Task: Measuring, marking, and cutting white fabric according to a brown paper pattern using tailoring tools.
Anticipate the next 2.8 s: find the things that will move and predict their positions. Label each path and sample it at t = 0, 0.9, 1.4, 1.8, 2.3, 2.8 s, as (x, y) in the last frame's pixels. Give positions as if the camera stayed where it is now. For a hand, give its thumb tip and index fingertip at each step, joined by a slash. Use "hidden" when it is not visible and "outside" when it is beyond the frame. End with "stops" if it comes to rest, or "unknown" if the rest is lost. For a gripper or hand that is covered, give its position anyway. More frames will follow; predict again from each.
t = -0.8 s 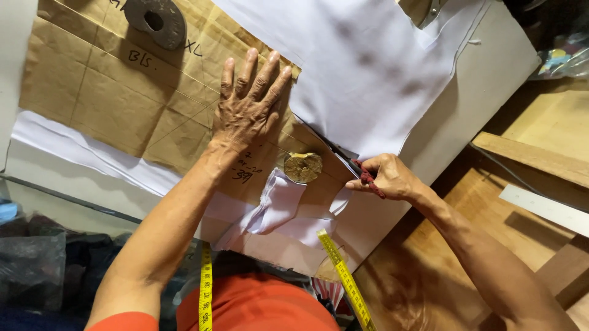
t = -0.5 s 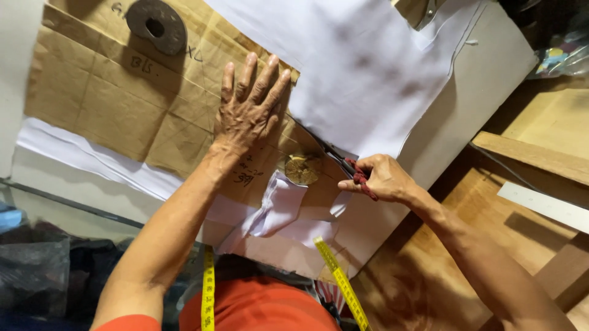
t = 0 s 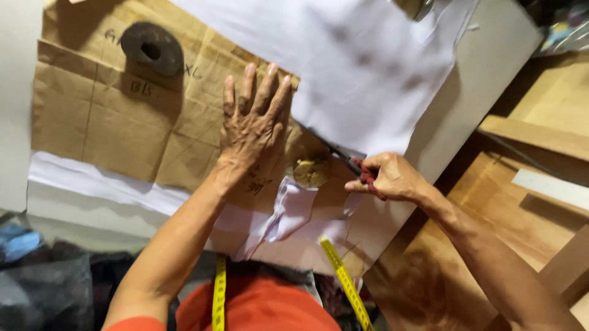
tailor's scissors with red-wrapped handles: (348, 162) (339, 157) (331, 160) (329, 162) (334, 162) (335, 158)
left hand: (282, 115)/(290, 78) (265, 92)/(286, 79) (267, 91)/(289, 79) (269, 92)/(290, 79) (274, 80)/(274, 86) (273, 85)/(282, 82)
right hand: (347, 190)/(369, 188) (336, 185)/(363, 188) (330, 193)/(356, 196) (327, 194)/(354, 201) (341, 198)/(364, 198) (342, 193)/(371, 187)

